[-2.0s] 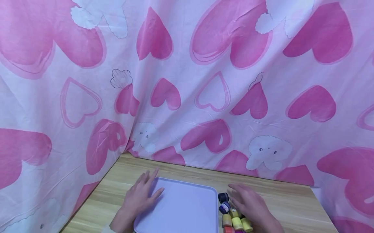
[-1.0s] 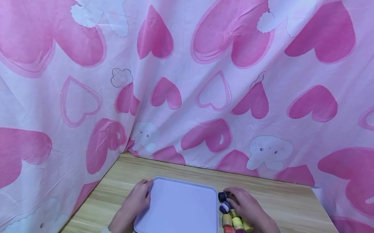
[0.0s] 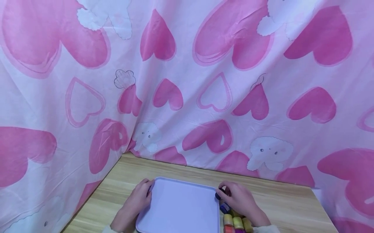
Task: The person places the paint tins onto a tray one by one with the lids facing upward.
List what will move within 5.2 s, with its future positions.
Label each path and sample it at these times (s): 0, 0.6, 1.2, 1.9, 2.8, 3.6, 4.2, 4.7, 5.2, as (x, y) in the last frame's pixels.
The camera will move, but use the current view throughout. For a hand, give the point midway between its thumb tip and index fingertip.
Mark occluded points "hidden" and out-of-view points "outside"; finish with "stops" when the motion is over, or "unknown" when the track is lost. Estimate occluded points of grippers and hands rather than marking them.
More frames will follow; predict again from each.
purple paint tin: (225, 208) (225, 208) (225, 208) (225, 208) (226, 207) (216, 192) (206, 190) stops
right hand: (218, 193) (212, 193) (216, 189) (227, 202) (225, 205) (214, 193) (204, 191) (204, 191) (206, 188)

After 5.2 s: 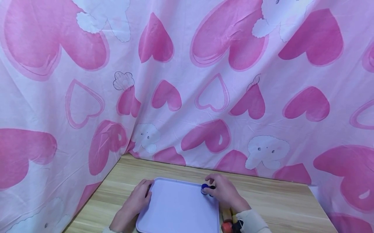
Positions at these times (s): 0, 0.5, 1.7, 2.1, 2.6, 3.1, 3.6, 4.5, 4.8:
blue paint tin: hidden (246, 211) (246, 211) (246, 209) (245, 207) (241, 204) (235, 198) (220, 193) (215, 191)
right hand: (205, 187) (222, 186) (241, 207) (241, 210) (241, 208) (239, 204) (234, 200) (219, 194) (213, 193)

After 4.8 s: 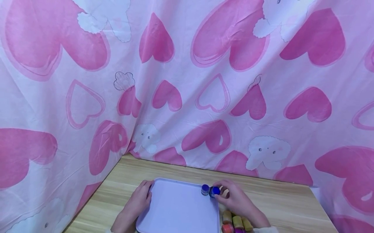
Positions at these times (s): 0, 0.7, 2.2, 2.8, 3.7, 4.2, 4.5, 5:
blue paint tin: (216, 192) (208, 190) (197, 188) stops
right hand: (214, 194) (207, 192) (196, 190) (197, 190) (218, 192) (228, 202) (231, 206) (231, 208)

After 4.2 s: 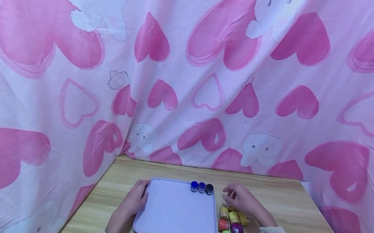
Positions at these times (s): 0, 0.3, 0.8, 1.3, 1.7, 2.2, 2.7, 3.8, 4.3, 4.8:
ochre paint tin: (231, 208) (231, 206) (230, 205) (230, 204) (227, 199) (223, 194) (215, 190) (194, 185) (189, 183) (187, 184)
right hand: (224, 198) (227, 202) (227, 204) (228, 204) (226, 199) (222, 193) (213, 190) (192, 185) (187, 184) (185, 186)

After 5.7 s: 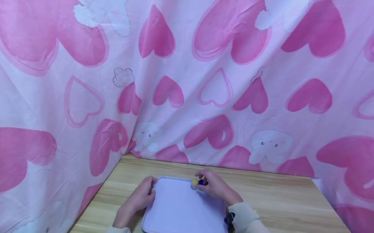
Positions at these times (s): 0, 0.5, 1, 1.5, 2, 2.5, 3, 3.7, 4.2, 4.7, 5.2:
ochre paint tin: (234, 213) (234, 213) (234, 213) (234, 213) (234, 213) (234, 212) (234, 210) (230, 204) (229, 199) (223, 195) (219, 195)
right hand: (196, 184) (209, 184) (223, 189) (230, 200) (231, 209) (233, 215) (231, 216) (229, 208) (228, 202) (223, 197) (217, 196)

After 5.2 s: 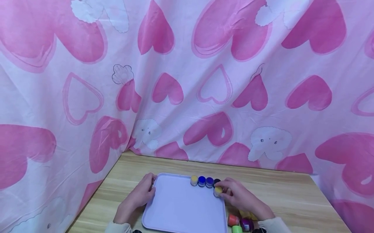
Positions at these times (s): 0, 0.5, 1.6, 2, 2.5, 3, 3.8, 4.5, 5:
yellow paint tin: (255, 214) (255, 214) (255, 214) (255, 214) (252, 212) (253, 207) (234, 195) (216, 190) (211, 190)
right hand: (217, 193) (219, 189) (243, 203) (252, 207) (247, 210) (250, 205) (230, 193) (214, 189) (208, 192)

